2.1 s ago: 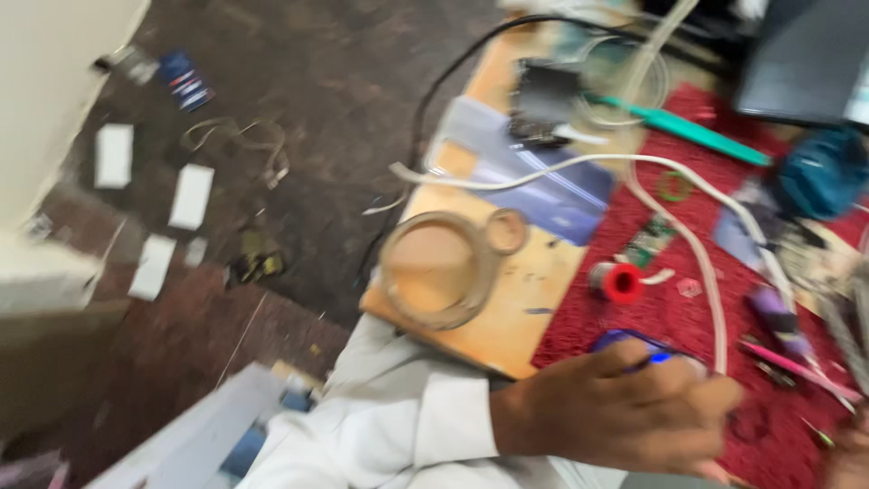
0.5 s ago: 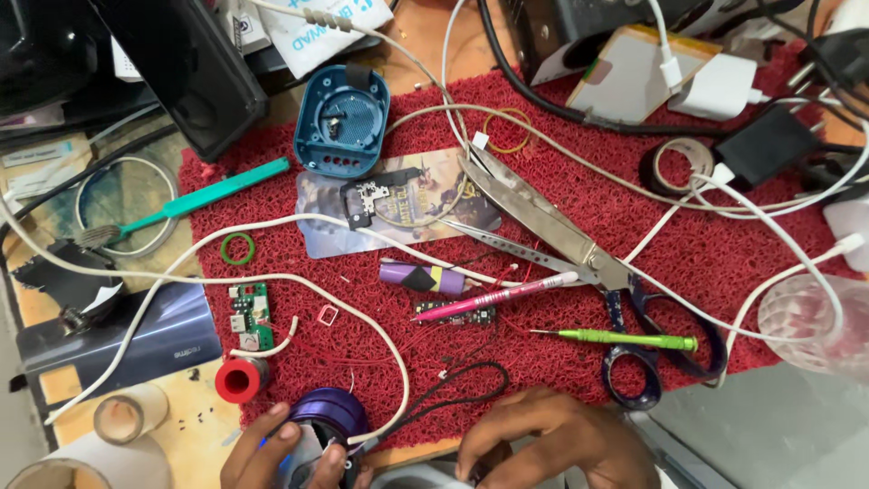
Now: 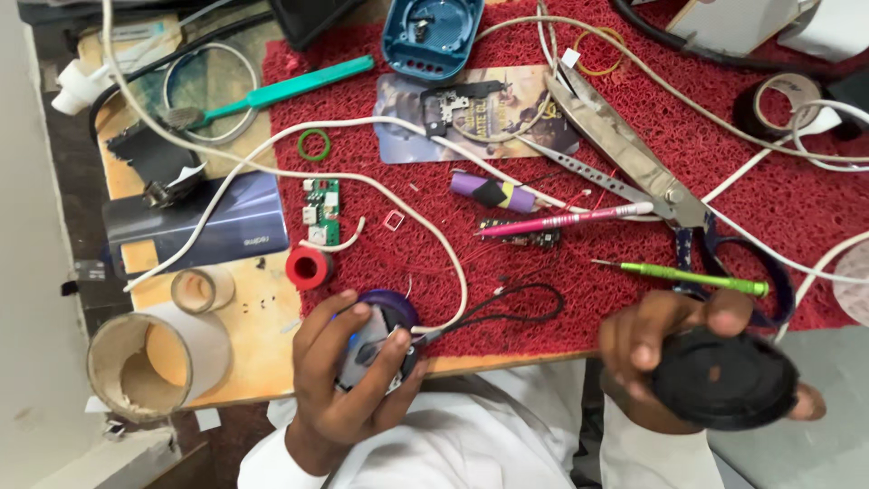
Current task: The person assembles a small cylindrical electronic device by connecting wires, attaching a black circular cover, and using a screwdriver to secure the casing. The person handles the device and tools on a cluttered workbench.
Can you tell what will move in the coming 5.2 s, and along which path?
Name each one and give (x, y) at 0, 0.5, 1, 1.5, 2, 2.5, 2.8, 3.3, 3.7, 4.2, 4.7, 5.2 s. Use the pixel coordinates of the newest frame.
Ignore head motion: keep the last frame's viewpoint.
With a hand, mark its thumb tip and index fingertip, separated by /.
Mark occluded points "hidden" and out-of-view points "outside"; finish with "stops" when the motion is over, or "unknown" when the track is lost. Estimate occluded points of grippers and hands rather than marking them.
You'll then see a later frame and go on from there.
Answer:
purple cylindrical mini speaker body: (376, 340) (381, 353) (371, 349) (373, 357) (364, 323) (366, 370) (365, 357) (354, 358) (348, 362) (358, 369) (351, 391) (347, 393)
black circular cover: (722, 378) (772, 399) (587, 452) (500, 398) (465, 402) (520, 456) (523, 403) (508, 410) (530, 420) (648, 359) (502, 430) (425, 398)
left hand: (420, 356)/(404, 336) (421, 364)/(399, 345) (413, 362)/(394, 337) (409, 368)/(372, 346) (391, 366)/(382, 337) (401, 395)/(382, 365) (406, 379)/(385, 351) (400, 371)/(382, 356) (398, 374)/(378, 361) (403, 385)/(383, 369) (392, 417)/(368, 394) (392, 431)/(361, 394)
right hand: (833, 414)/(722, 344) (835, 479)/(800, 372) outside/(615, 411) (544, 443)/(508, 398) (526, 481)/(482, 386) outside/(551, 433) (520, 455)/(547, 398) (532, 463)/(516, 379) (581, 463)/(519, 381) (720, 424)/(688, 320) outside/(551, 413) (430, 467)/(442, 404)

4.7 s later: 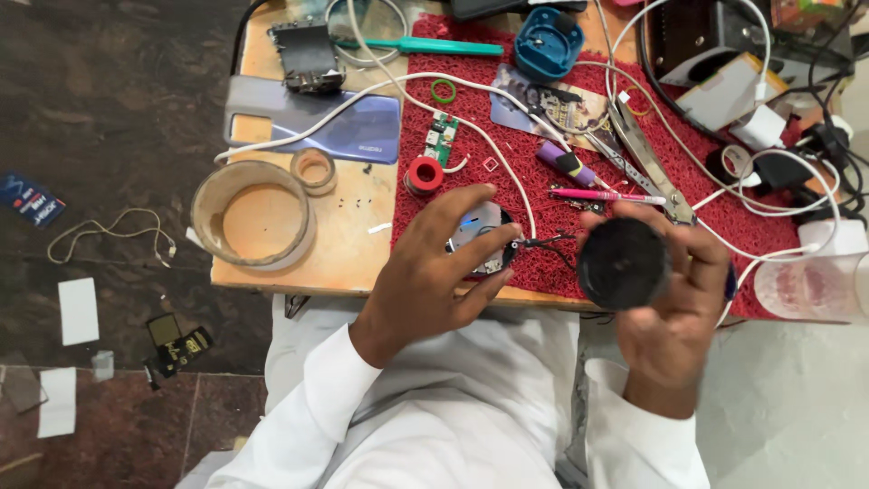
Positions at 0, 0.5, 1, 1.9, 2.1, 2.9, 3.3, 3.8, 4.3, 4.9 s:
black circular cover: (622, 264) (564, 238) (580, 249) (579, 203) stops
left hand: (504, 274)/(512, 229) (507, 281)/(502, 231) (518, 268)/(508, 224) (513, 264)/(515, 219) (514, 263)/(514, 220) (511, 265)/(520, 222) (511, 265)/(516, 227) (510, 251)/(511, 224) (507, 249)/(512, 223) (508, 240)/(508, 223)
right hand: (641, 316)/(677, 233) (558, 290)/(595, 221) (564, 287)/(608, 233) (522, 246)/(530, 231) (522, 246)/(532, 231) (519, 253)/(528, 236) (519, 248)/(527, 234) stops

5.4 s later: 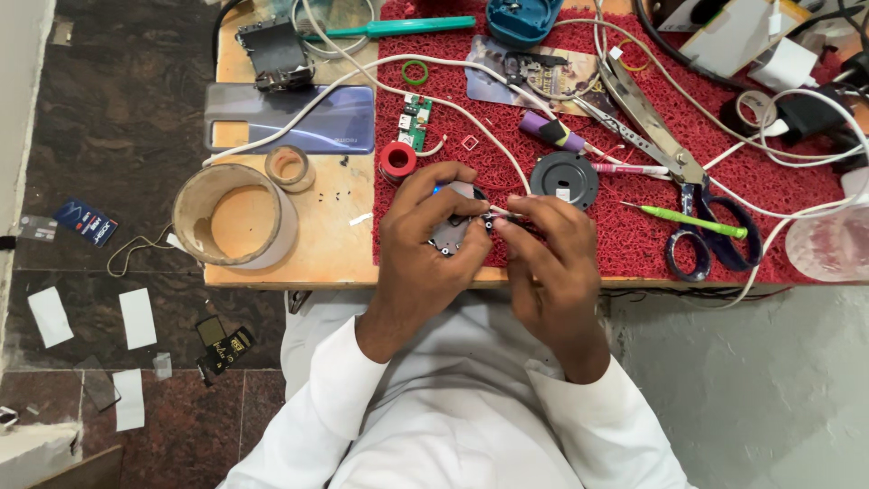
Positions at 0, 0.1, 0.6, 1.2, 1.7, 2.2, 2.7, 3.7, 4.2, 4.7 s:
right hand: (513, 244)/(502, 218) (511, 249)/(497, 221) (505, 241)/(502, 218) (502, 235)/(503, 224) (497, 231)/(500, 218) (497, 237)/(499, 223) (498, 238)/(502, 222) (720, 233)/(741, 199) (562, 230)/(556, 160) (564, 236)/(597, 110)

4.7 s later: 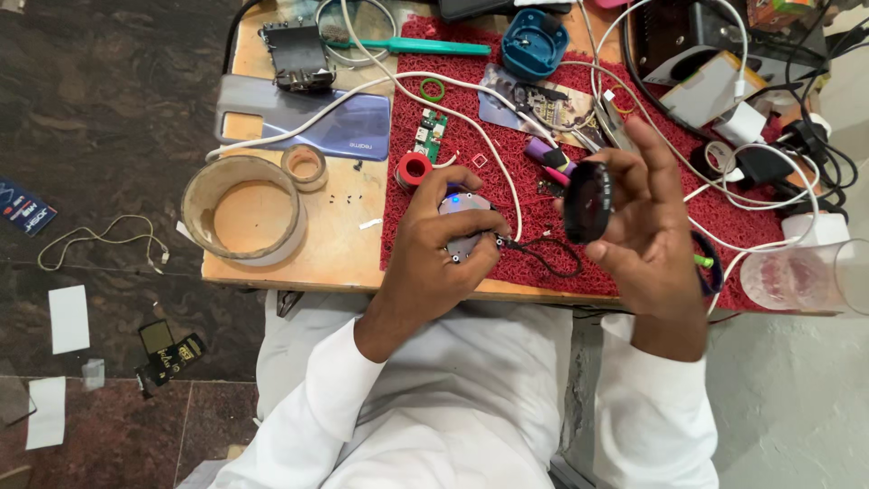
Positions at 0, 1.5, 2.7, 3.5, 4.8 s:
black circular cover: (588, 202) (539, 221) (570, 235) (557, 230) (501, 231)
left hand: (488, 243)/(501, 227) (485, 240)/(477, 189) stops
right hand: (581, 247)/(619, 139) (530, 268)/(561, 205) (544, 281)/(605, 226) (576, 272)/(574, 184) (504, 271)/(505, 182)

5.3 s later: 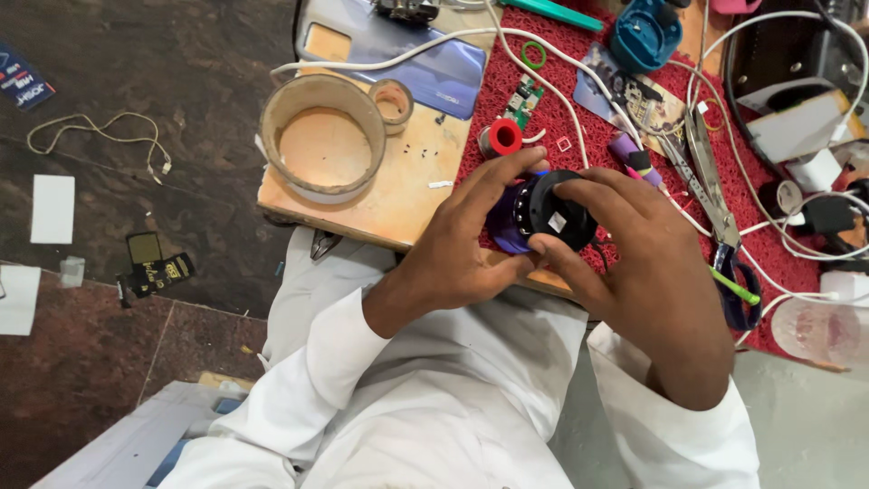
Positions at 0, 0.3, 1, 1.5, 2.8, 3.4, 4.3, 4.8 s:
purple cylindrical mini speaker body: (519, 217) (504, 217) (505, 213) (537, 211) (540, 212) (538, 209) (546, 208) (546, 208)
black circular cover: (559, 212) (550, 211) (551, 210) (623, 197) (624, 217) (647, 237) (644, 289) (642, 223)
left hand: (544, 261)/(539, 147) (533, 261)/(528, 153) (532, 263)/(523, 154) (539, 266)/(555, 181) (539, 268)/(547, 187) (539, 265)/(545, 173) (592, 325)/(597, 275) (533, 280)/(521, 218)
right hand: (535, 250)/(564, 187) (539, 267)/(559, 194) (540, 263)/(591, 149) (631, 235)/(651, 156) (623, 266)/(656, 180) (655, 292)/(695, 189) (641, 354)/(703, 250) (604, 282)/(674, 195)

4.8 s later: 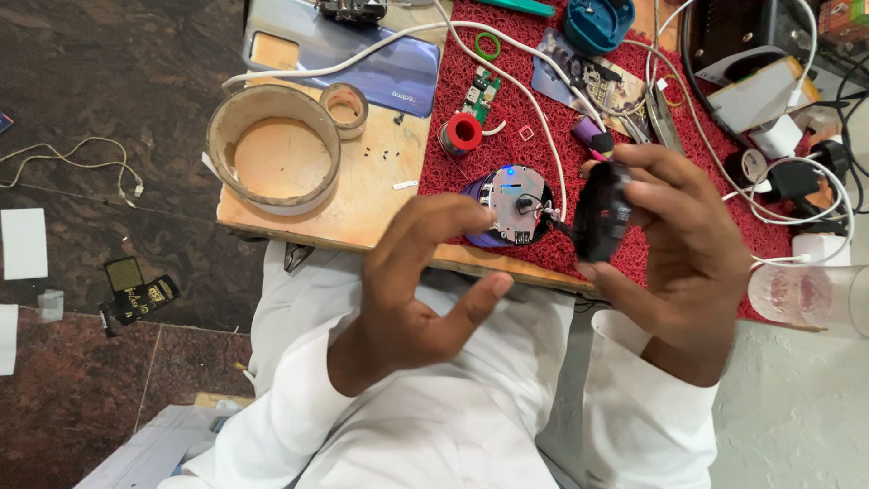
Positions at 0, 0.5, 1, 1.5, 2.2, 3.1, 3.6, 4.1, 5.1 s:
purple cylindrical mini speaker body: (508, 206) (494, 207) (492, 206) (514, 203) (499, 210) (481, 217) (478, 223) (510, 231) (529, 206)
black circular cover: (603, 212) (537, 204) (532, 205) (569, 188) (540, 203) (524, 206) (517, 200) (538, 201) (529, 158)
left hand: (502, 278)/(483, 217) (502, 264)/(487, 166) (503, 252)/(489, 161) (513, 257)/(508, 170) (513, 255)/(501, 165) (509, 256)/(491, 165) (508, 247)/(509, 177) (512, 259)/(542, 189) (513, 220)/(537, 151)
right hand: (572, 273)/(630, 183) (535, 259)/(540, 165) (536, 262)/(532, 187) (563, 246)/(601, 141) (546, 257)/(536, 181) (530, 259)/(519, 199) (530, 254)/(519, 204) (507, 262)/(549, 167) (555, 188)/(560, 168)

